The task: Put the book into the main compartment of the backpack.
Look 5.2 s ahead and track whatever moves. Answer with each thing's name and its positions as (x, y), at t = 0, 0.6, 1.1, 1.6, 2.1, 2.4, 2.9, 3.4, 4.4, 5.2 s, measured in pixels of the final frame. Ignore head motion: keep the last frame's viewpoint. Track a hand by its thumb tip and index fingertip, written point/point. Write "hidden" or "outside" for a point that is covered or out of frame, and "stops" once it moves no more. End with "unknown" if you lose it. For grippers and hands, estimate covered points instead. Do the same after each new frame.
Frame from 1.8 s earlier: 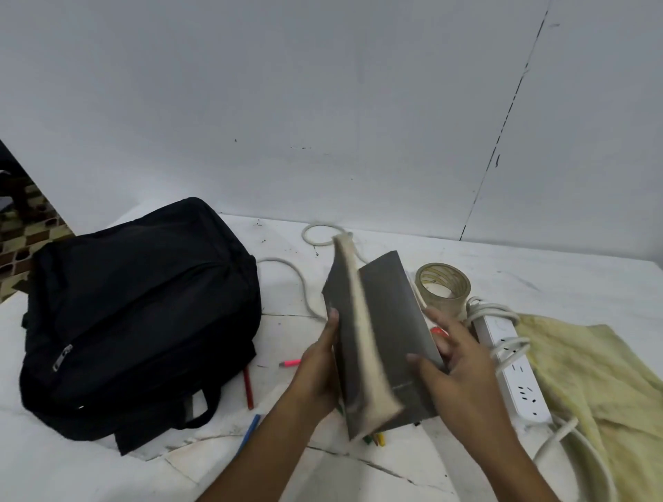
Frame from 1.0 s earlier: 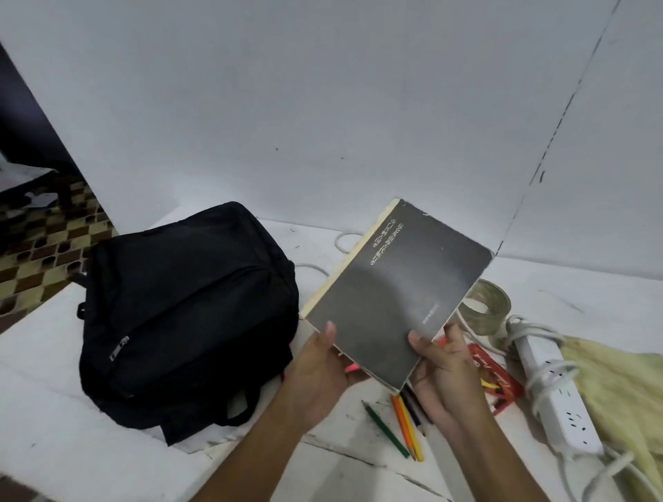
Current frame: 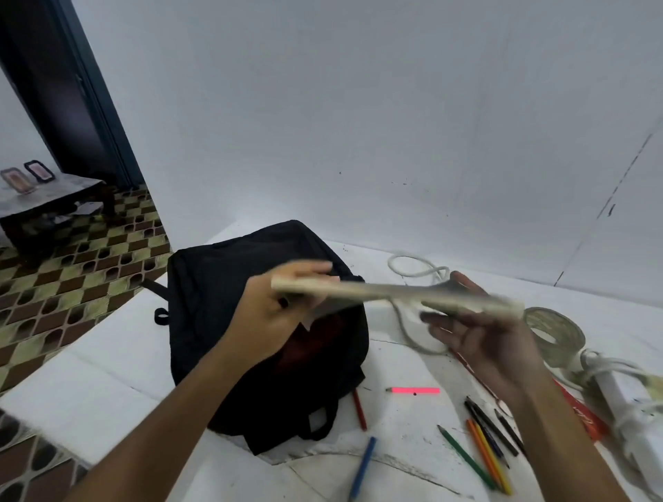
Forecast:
dark gray paperback book: (397, 297) (401, 325) (406, 303) (374, 360) (267, 292) (255, 276) (249, 276) (255, 287) (260, 294) hidden
black backpack: (267, 336) (267, 336) (267, 325) (267, 330) (261, 302) (261, 299) (251, 299) (258, 313) (259, 317) (276, 326)
left hand: (324, 290)/(331, 272) (324, 263)/(330, 259) (308, 378)/(304, 338) (252, 228)/(249, 240) (226, 174)/(231, 183) (228, 164)/(238, 168) (222, 165)/(233, 162) (230, 184)/(241, 182) (238, 202)/(246, 196) (295, 378)/(298, 344)
right hand: (462, 312)/(441, 274) (461, 340)/(449, 319) (450, 330)/(442, 308) (429, 356)/(403, 343) (289, 300)/(292, 286) (260, 276)/(264, 269) (260, 268)/(259, 273) (276, 271)/(297, 269) (278, 296)/(290, 283) (370, 385)/(347, 381)

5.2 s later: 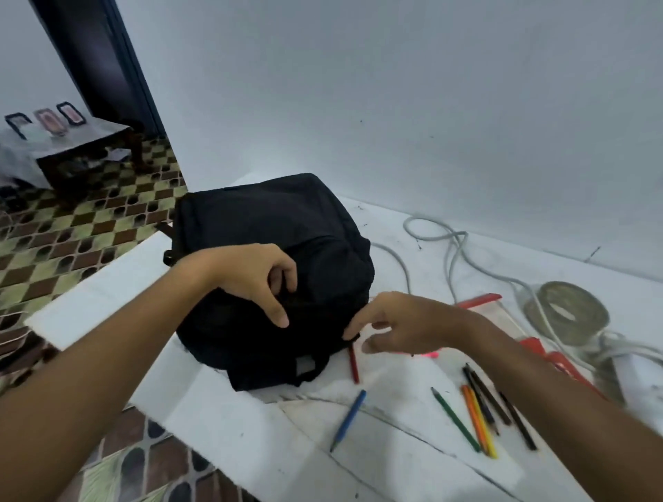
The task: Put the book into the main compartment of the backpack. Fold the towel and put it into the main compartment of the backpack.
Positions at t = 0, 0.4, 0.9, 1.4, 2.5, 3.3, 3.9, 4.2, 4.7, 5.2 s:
black backpack: (275, 274) (263, 272) (260, 263) (246, 268) (318, 261) stops
pink pencil: (430, 355) (407, 352) (407, 346) (406, 346) (421, 354) stops
white power strip: (642, 388) (642, 388) (642, 388) (642, 388) (642, 388) (642, 388) (644, 385) (662, 428) outside (627, 415)
left hand: (287, 326)/(295, 294) (359, 350)/(375, 269) (311, 290)/(356, 258) (317, 323)/(336, 273) (421, 351)/(428, 343) (538, 356)/(545, 344) (530, 324)/(562, 316) (640, 438)/outside (612, 398)/outside (571, 396)/(622, 419)
right hand: (364, 341)/(341, 335) (429, 349)/(422, 343) (417, 348)/(423, 348) (413, 348)/(418, 344) (520, 354)/(520, 353) (647, 374)/(644, 368) (613, 389)/(639, 359) outside outside outside

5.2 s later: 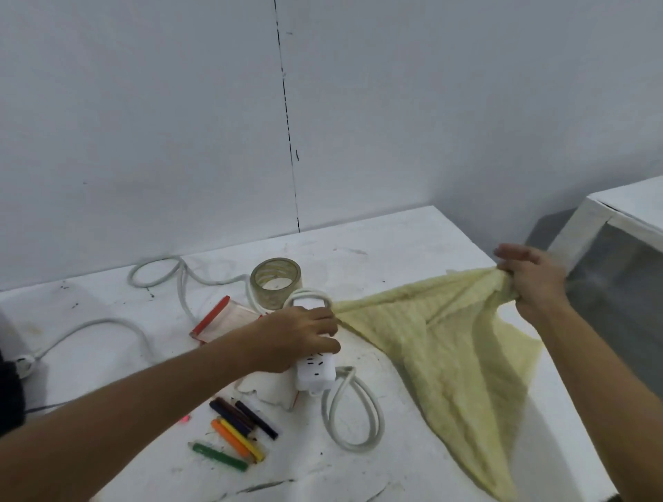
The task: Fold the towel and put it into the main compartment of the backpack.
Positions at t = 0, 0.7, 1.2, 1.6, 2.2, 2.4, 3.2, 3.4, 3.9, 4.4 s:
yellow checked towel: (461, 357) (470, 350) (479, 338) (535, 241) (544, 151) (582, 156) (492, 172) (446, 186) (490, 143) (471, 290)
white power strip: (314, 352) (347, 329) stops
left hand: (297, 355)/(328, 349) (390, 290)/(392, 282) (391, 285)/(399, 279) (397, 166)/(390, 171) (383, 50)/(413, 48) (424, 47)/(414, 44) (343, 50)/(344, 50) (331, 79)/(332, 75) (366, 119)/(373, 110) (394, 352)/(407, 346)
right hand: (501, 266)/(499, 249) (473, 293)/(478, 288) (464, 269)/(479, 271) (484, 176)/(486, 168) (510, 93)/(517, 90) (521, 37)/(556, 47) (500, 50)/(521, 41) (460, 71)/(478, 69) (516, 90)/(521, 93) (536, 306)/(547, 301)

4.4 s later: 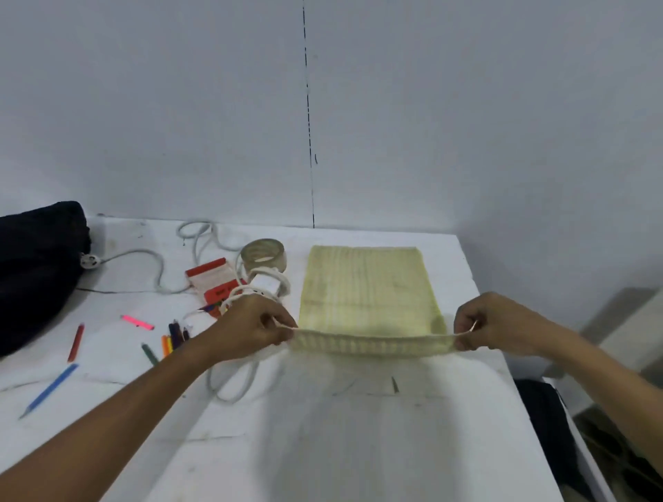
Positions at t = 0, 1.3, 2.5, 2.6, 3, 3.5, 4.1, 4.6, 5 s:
yellow checked towel: (370, 302) (367, 340) (361, 325) (362, 324) (378, 329) (353, 320) (361, 330) (362, 334) (367, 319)
left hand: (290, 334)/(295, 331) (288, 285)/(297, 287) (320, 327)/(323, 310) (323, 312)/(325, 297) (400, 303)/(413, 299) (356, 293)/(357, 280) (347, 343)/(349, 316) (305, 392)/(312, 393) (307, 305)/(317, 300)
right hand: (457, 350)/(465, 347) (433, 303)/(435, 298) (370, 335)/(391, 321) (377, 349)/(400, 340) (297, 357)/(304, 339) (364, 387)/(361, 369) (425, 398)/(412, 385) (421, 392)/(404, 389) (417, 319)/(412, 315)

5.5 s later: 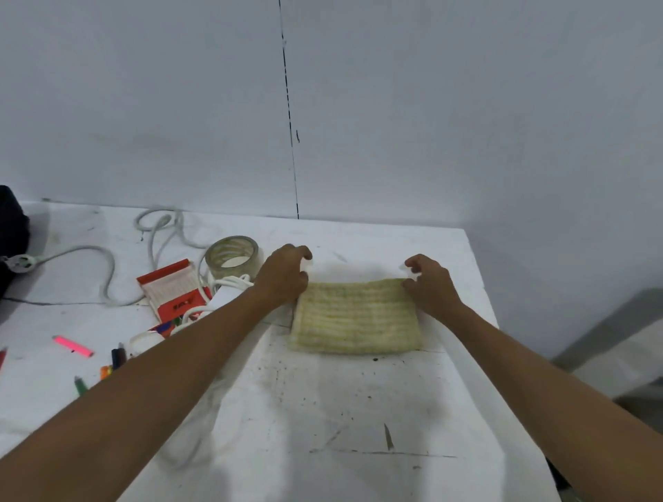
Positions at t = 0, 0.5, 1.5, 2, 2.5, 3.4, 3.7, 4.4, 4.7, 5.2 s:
black backpack: (10, 233) (10, 233) (10, 233) (10, 233) (10, 233) (10, 233) (10, 233) (10, 233) outside outside
yellow checked towel: (356, 316) (351, 315) (350, 340) (352, 319) (351, 305) (359, 305) (265, 288) outside outside outside
left hand: (300, 273)/(307, 264) (341, 326)/(322, 299) (310, 392)/(314, 386) (317, 294)/(319, 294) (321, 271)/(322, 264) (342, 285)/(331, 271) (244, 274)/(251, 268) outside outside outside
right hand: (407, 284)/(404, 269) (357, 324)/(368, 294) (398, 408)/(385, 397) (393, 310)/(391, 303) (385, 278)/(378, 271) (353, 304)/(353, 291) (256, 293)/(264, 267) outside outside outside

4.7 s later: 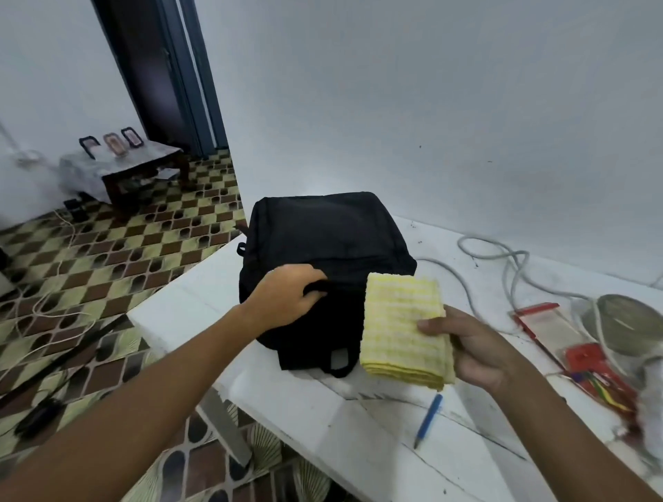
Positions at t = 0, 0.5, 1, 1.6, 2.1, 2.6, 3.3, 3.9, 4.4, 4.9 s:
black backpack: (323, 274) (325, 264) (324, 249) (323, 227) (320, 216) (317, 212) (314, 216) (312, 251) (360, 281) (409, 291)
yellow checked towel: (406, 329) (351, 307) (328, 235) (324, 223) (321, 214) (317, 217) (320, 223) hidden hidden hidden
left hand: (325, 289)/(325, 281) (314, 157)/(316, 168) (316, 120)/(321, 132) (312, 102)/(324, 107) (308, 97)/(319, 104) (307, 97)/(319, 103) (305, 106)/(317, 112) (315, 161)/(325, 165) (323, 327)/(335, 310) (575, 367)/(579, 354)
right hand: (411, 330)/(394, 308) (364, 301)/(349, 290) (323, 233)/(343, 227) (322, 218)/(323, 223) (319, 214)/(318, 214) (320, 217)/(322, 220) (329, 224)/(324, 217) (361, 249)/(355, 240) (417, 320)/(400, 313) outside/(656, 332)

